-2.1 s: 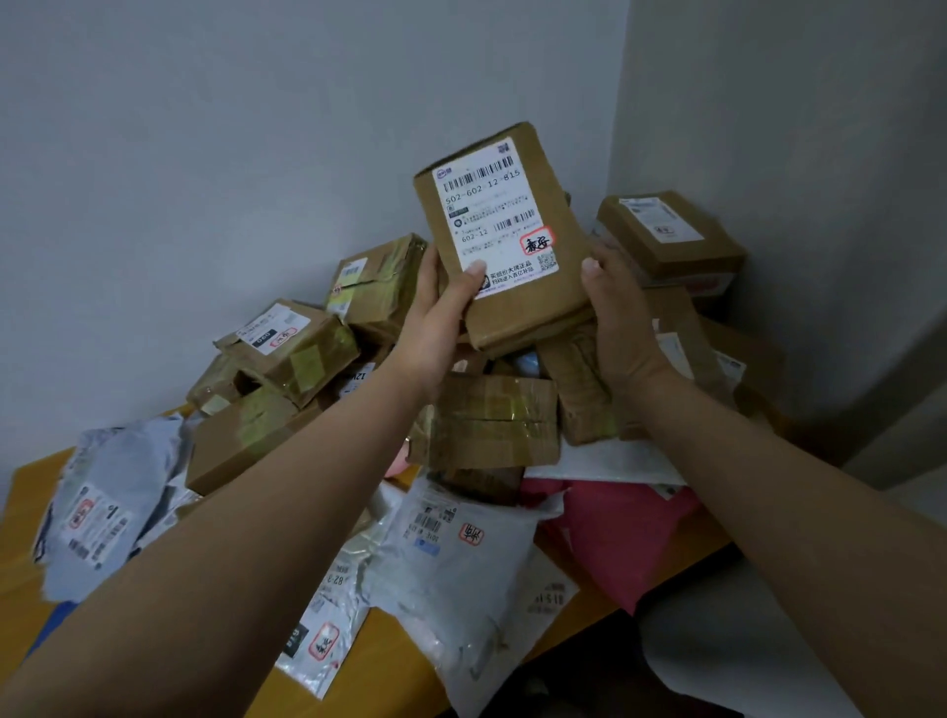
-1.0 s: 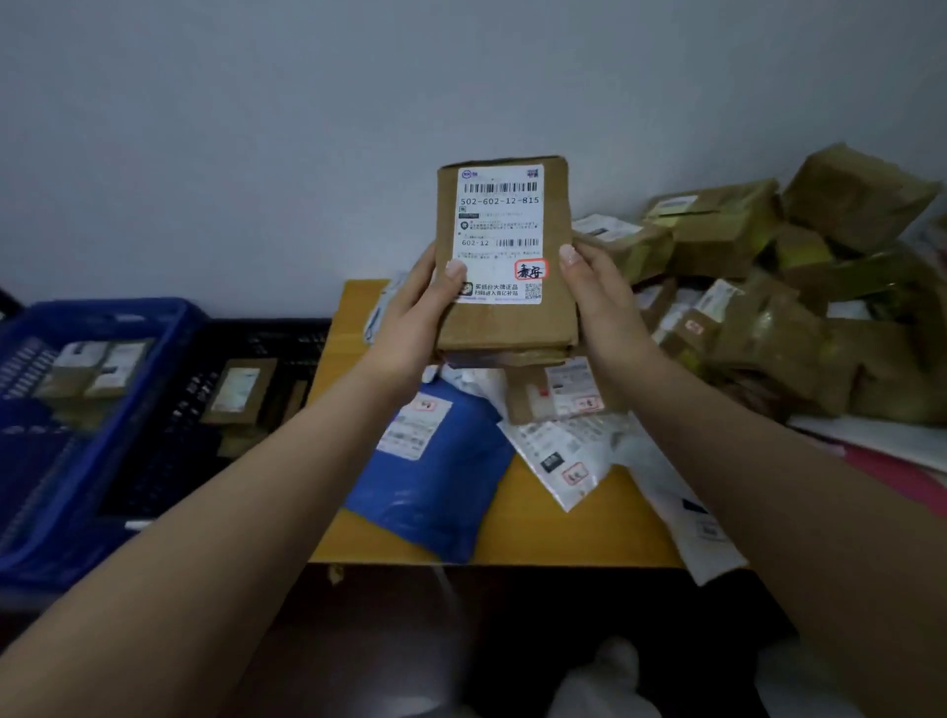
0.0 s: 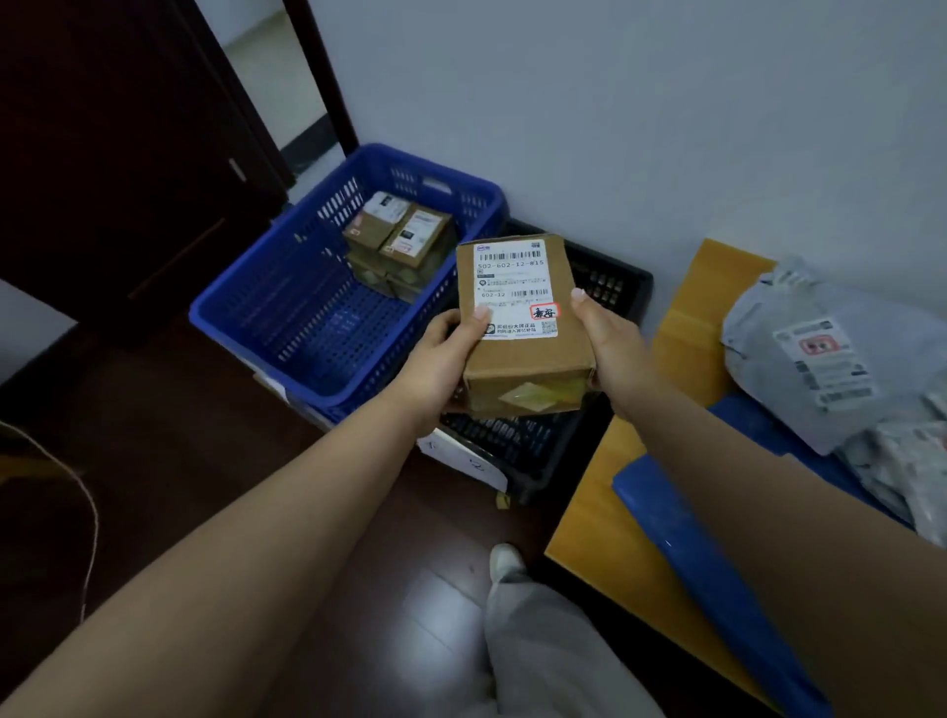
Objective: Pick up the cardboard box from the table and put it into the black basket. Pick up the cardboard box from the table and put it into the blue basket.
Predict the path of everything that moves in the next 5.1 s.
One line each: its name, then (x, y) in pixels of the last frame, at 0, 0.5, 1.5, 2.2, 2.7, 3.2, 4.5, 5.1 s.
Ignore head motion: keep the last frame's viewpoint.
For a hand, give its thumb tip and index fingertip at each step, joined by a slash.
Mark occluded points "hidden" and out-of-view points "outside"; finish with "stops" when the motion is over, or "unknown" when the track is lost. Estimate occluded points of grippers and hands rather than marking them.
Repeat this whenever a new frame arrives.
brown cardboard box with large 502-602 label: (522, 321) (438, 279) (549, 335) (568, 341) (570, 349) stops
left hand: (486, 305)/(478, 313) (409, 257)/(410, 277) (508, 310)/(505, 299) (515, 326)/(524, 294) (511, 334)/(527, 304) (513, 331)/(520, 310) (682, 32)/outside unknown
right hand: (572, 293)/(552, 318) (474, 249)/(468, 280) (545, 326)/(584, 347) (566, 346)/(595, 325) (539, 365)/(573, 334) (539, 351)/(568, 337) (755, 81)/outside unknown

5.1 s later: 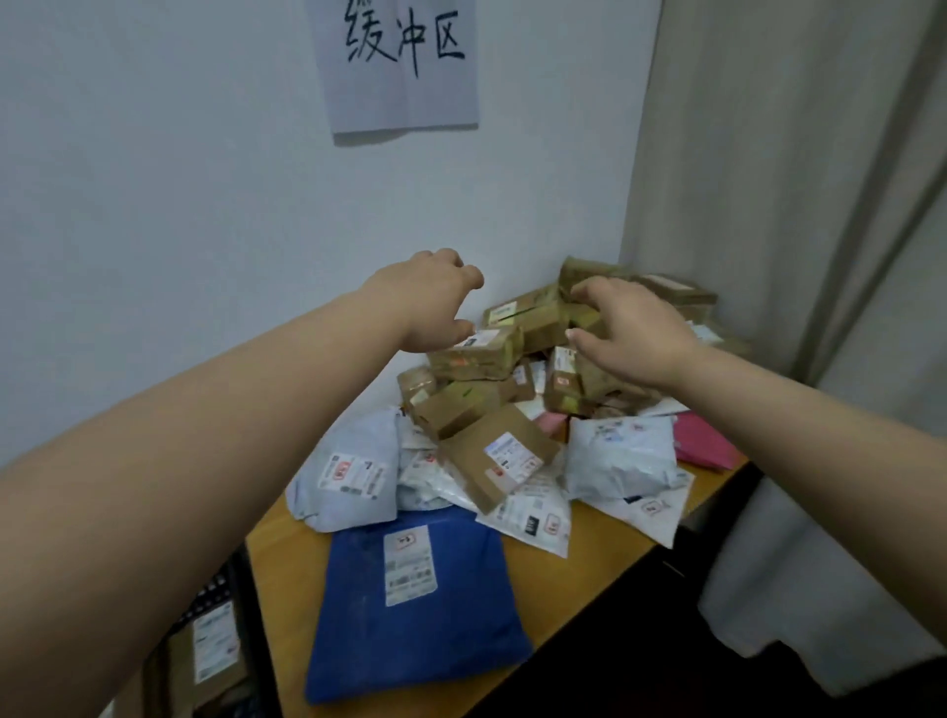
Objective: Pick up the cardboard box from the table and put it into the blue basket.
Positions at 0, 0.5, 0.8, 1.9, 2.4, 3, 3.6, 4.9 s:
taped cardboard box with black 060 mark: (476, 354) (476, 354) (476, 354) (473, 358) (463, 344) (332, 403) (91, 617) outside
left hand: (474, 320)/(480, 272) (510, 338)/(509, 306) (496, 350)/(491, 318) (485, 342)/(477, 369) (473, 342)/(461, 327) (325, 413)/(284, 401) outside outside
right hand: (567, 332)/(574, 291) (586, 353)/(586, 325) (568, 347)/(568, 324) (500, 322)/(507, 329) (496, 317)/(509, 333) (371, 392)/(366, 375) (116, 579)/(114, 549) outside

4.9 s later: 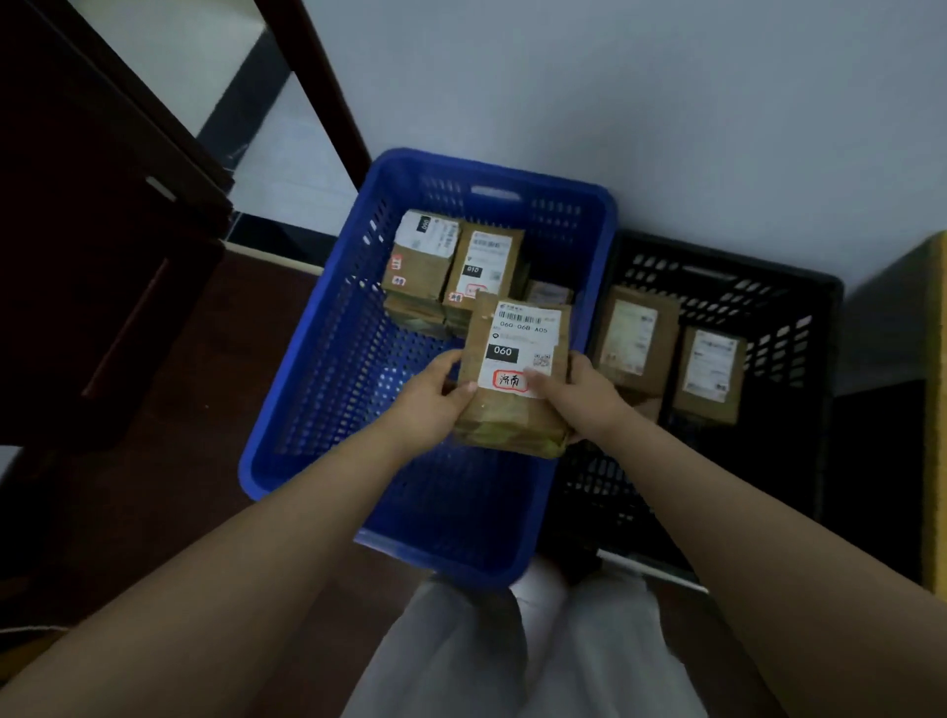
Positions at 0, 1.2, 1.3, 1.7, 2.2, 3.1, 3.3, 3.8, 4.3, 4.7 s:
taped cardboard box with black 060 mark: (516, 373) (536, 263) (537, 262) (539, 265) (544, 283) (544, 292) (544, 292) (545, 293) (545, 295) (538, 290)
left hand: (473, 380)/(472, 350) (507, 301)/(510, 280) (507, 304)/(508, 284) (507, 292)/(496, 245) (484, 305)/(496, 255) (480, 307)/(498, 259) (475, 306)/(493, 260) (488, 316)/(502, 268) (463, 316)/(494, 270) (464, 305)/(488, 270)
right hand: (523, 364)/(554, 358) (524, 293)/(577, 253) (521, 292)/(573, 247) (499, 320)/(521, 245) (512, 332)/(529, 266) (526, 351)/(532, 281) (520, 349)/(529, 278) (513, 343)/(520, 281) (510, 337)/(520, 285) (511, 346)/(531, 283)

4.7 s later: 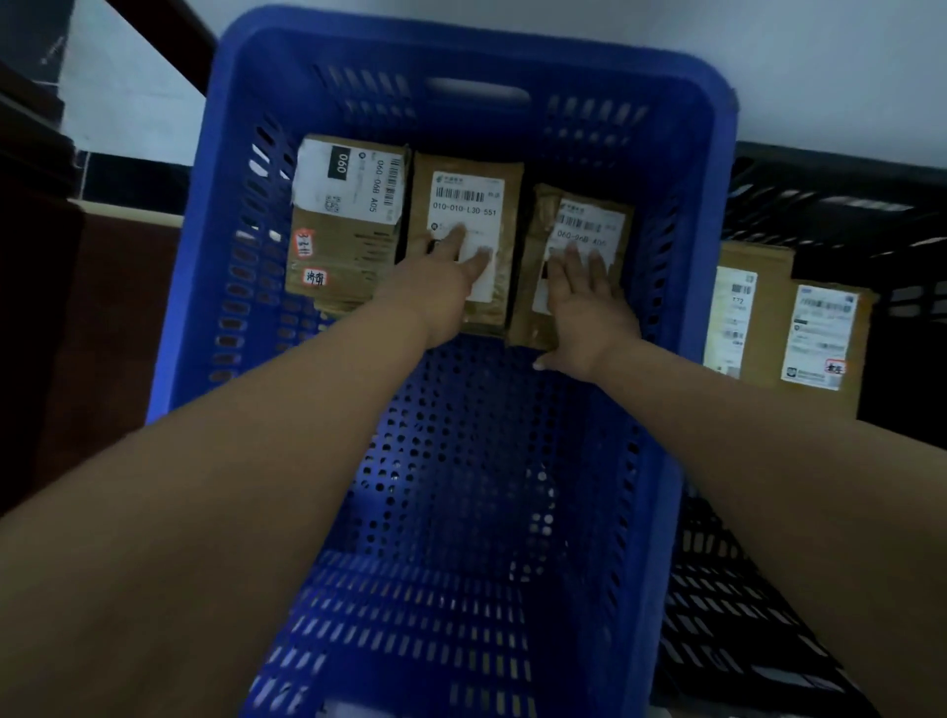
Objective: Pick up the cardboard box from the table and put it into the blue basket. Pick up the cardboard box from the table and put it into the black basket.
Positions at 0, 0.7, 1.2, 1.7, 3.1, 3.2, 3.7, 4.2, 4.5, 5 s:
taped cardboard box with black 060 mark: (574, 266) (564, 283) stops
left hand: (451, 308)/(481, 238) (454, 404)/(558, 221) unknown
right hand: (537, 365)/(557, 251) (733, 446)/(875, 262) unknown

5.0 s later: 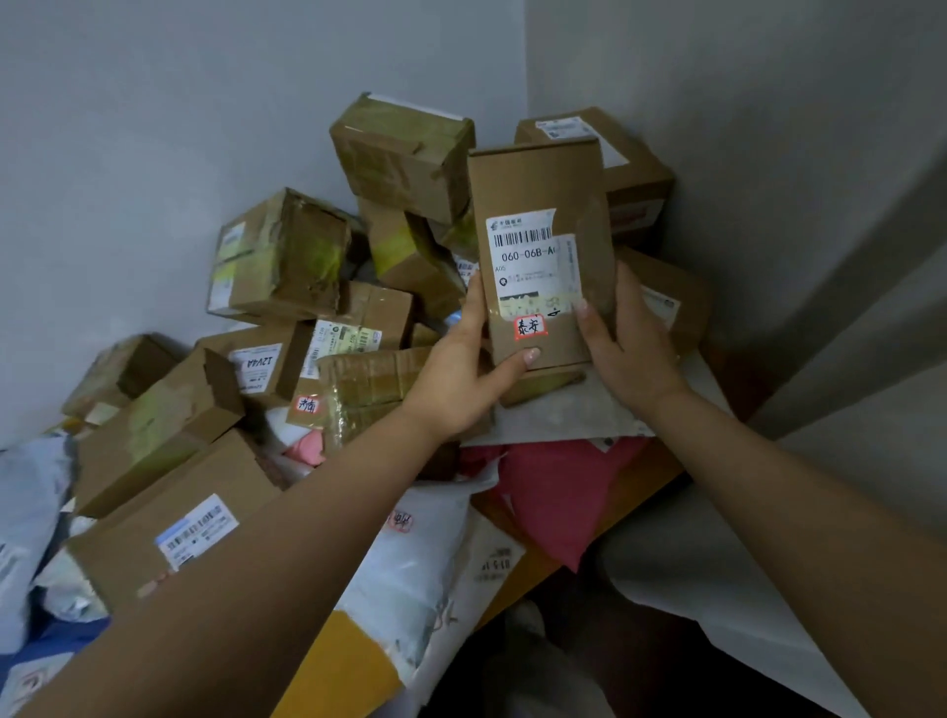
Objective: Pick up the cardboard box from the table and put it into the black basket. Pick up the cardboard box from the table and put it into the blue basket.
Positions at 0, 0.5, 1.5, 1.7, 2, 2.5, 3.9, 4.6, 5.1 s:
long cardboard box with torn label: (543, 256) (191, 407) outside outside outside outside outside stops
left hand: (529, 353)/(476, 265) (137, 581)/(45, 474) outside outside outside outside outside outside outside
right hand: (575, 297)/(593, 257) (199, 491)/(233, 412) outside outside outside outside outside outside outside

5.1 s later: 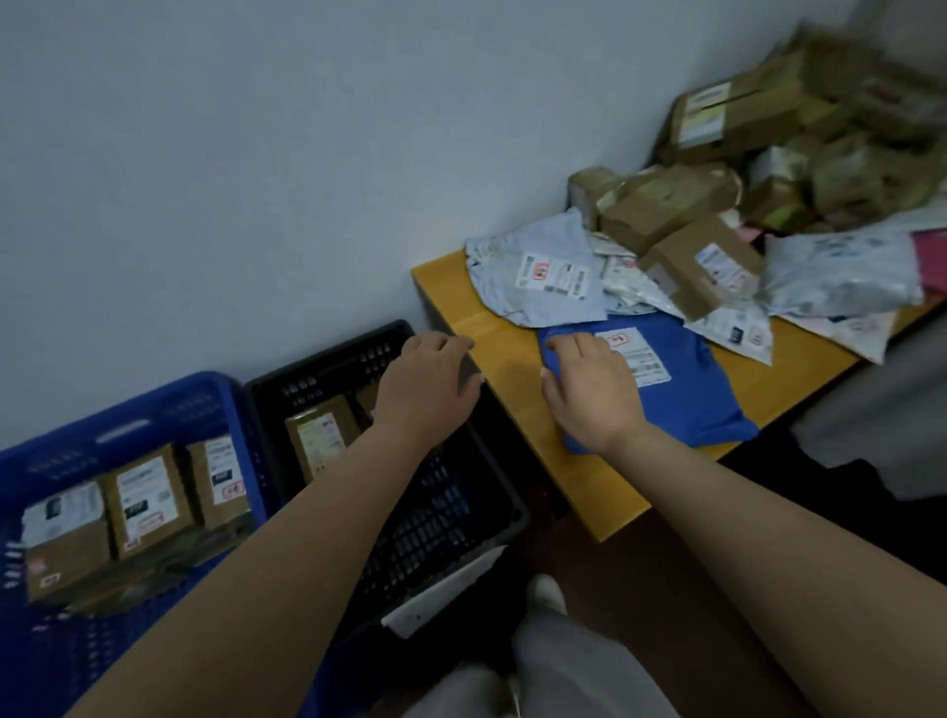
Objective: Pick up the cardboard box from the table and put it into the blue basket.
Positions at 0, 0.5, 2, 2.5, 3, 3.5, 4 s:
wide flat cardboard box with blue-striped label: (704, 266) (704, 266) (713, 262) (682, 280) (537, 425) (401, 411) (310, 444)
left hand: (480, 369)/(468, 335) (620, 363)/(604, 325) (713, 289)/(672, 277) (659, 295)/(622, 282) (487, 433)/(461, 419) (370, 470)/(350, 469) (287, 501)/(274, 503)
right hand: (543, 366)/(550, 341) (664, 369)/(667, 353) (760, 258)/(767, 267) (733, 283)/(732, 284) (591, 362)/(589, 368) (447, 406)/(456, 385) (335, 445)/(339, 410)

